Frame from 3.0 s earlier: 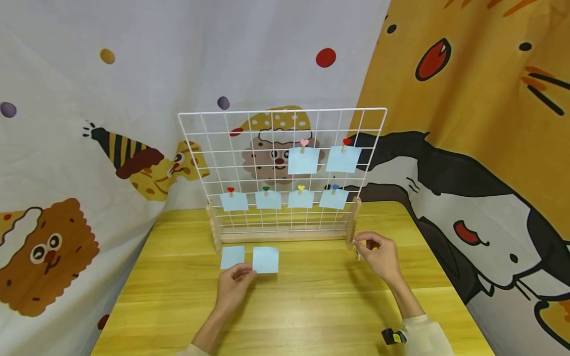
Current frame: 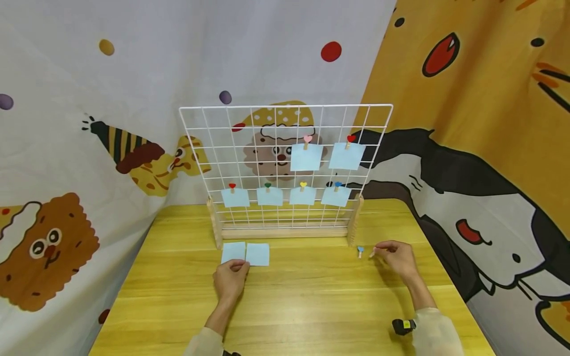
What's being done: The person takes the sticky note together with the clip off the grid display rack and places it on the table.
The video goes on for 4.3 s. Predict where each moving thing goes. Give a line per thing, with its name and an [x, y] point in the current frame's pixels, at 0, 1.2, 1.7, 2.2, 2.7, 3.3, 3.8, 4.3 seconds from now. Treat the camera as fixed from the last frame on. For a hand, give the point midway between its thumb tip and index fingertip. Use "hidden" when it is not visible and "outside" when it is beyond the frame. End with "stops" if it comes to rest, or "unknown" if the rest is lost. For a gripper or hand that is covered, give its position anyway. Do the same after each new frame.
left hand: [248, 264] [249, 264] [250, 264] [250, 263] [249, 262] [249, 262] [254, 256] [258, 245]

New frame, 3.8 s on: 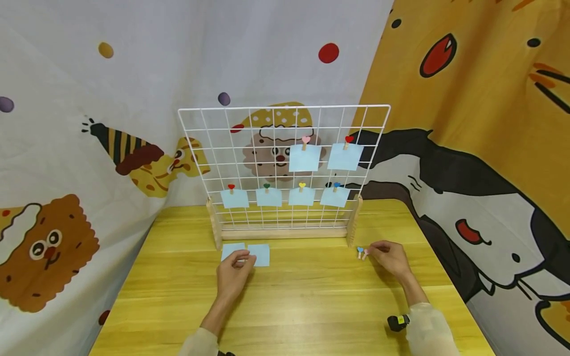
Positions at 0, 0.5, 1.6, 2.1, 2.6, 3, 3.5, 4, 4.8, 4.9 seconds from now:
left hand: [253, 257] [257, 246] [262, 223] [270, 215] [273, 208] [278, 199] [284, 191] [287, 184] [291, 176] [291, 174]
right hand: [372, 249] [376, 240] [367, 221] [360, 215] [350, 209] [342, 203] [335, 194] [330, 186] [325, 170] [323, 168]

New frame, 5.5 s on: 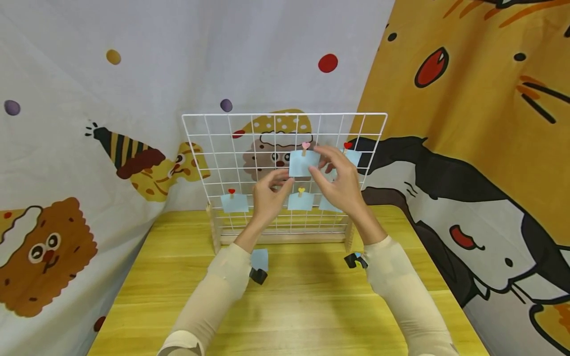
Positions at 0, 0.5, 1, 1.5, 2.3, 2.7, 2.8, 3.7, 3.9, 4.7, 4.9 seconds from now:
right hand: [314, 158] [310, 152] [307, 148] [304, 149] [303, 148] [305, 147] [305, 148] [306, 147] stops

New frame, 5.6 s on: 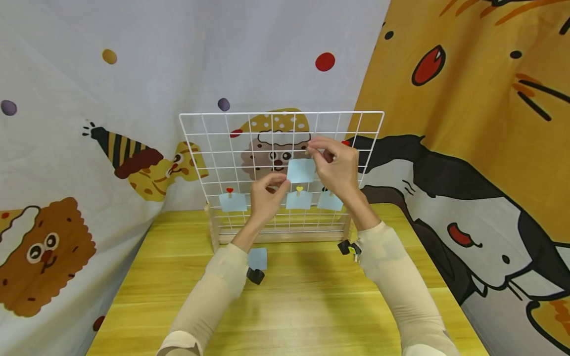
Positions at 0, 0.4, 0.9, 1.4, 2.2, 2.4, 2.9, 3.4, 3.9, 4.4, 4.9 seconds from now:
light blue sticky note: [301, 171] [300, 175] [297, 181] [294, 188] [285, 205] [283, 209] [282, 222] [282, 236] [281, 251] [278, 258] [279, 259]
pink heart wooden clip: [307, 150] [310, 155] [314, 167] [316, 179] [329, 202] [334, 206] [342, 218] [346, 229] [352, 240] [355, 247] [357, 250]
left hand: [290, 180] [288, 184] [286, 190] [282, 197] [274, 215] [273, 219] [273, 233] [273, 247] [272, 262] [271, 269] [272, 270]
right hand: [310, 145] [313, 152] [318, 166] [321, 177] [333, 201] [337, 207] [345, 218] [349, 229] [355, 240] [359, 247] [360, 250]

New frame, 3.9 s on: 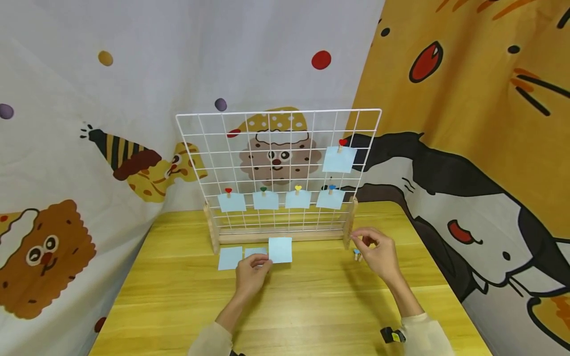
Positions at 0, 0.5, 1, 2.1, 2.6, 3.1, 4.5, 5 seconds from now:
pink heart wooden clip: [351, 238] [354, 246] [356, 249] [370, 257] [370, 263] [369, 260] stops
right hand: [354, 238] [358, 245] [359, 248] [373, 255] stops

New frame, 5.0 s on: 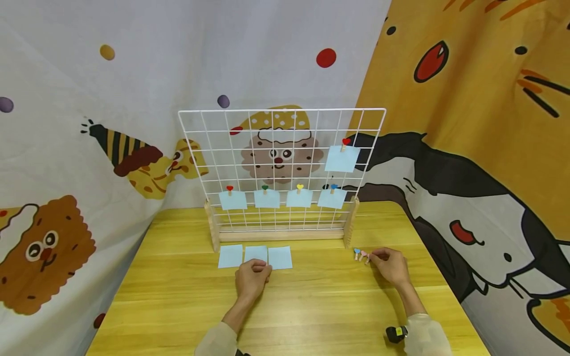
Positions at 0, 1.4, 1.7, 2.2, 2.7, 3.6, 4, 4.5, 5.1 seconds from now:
left hand: [270, 267] [273, 259] [275, 254] [282, 242] [291, 232] [308, 213] [316, 198] [322, 185] [326, 177]
right hand: [374, 257] [376, 241] [376, 235] [373, 225] [371, 216] [366, 196] [360, 185] [357, 173] [356, 160]

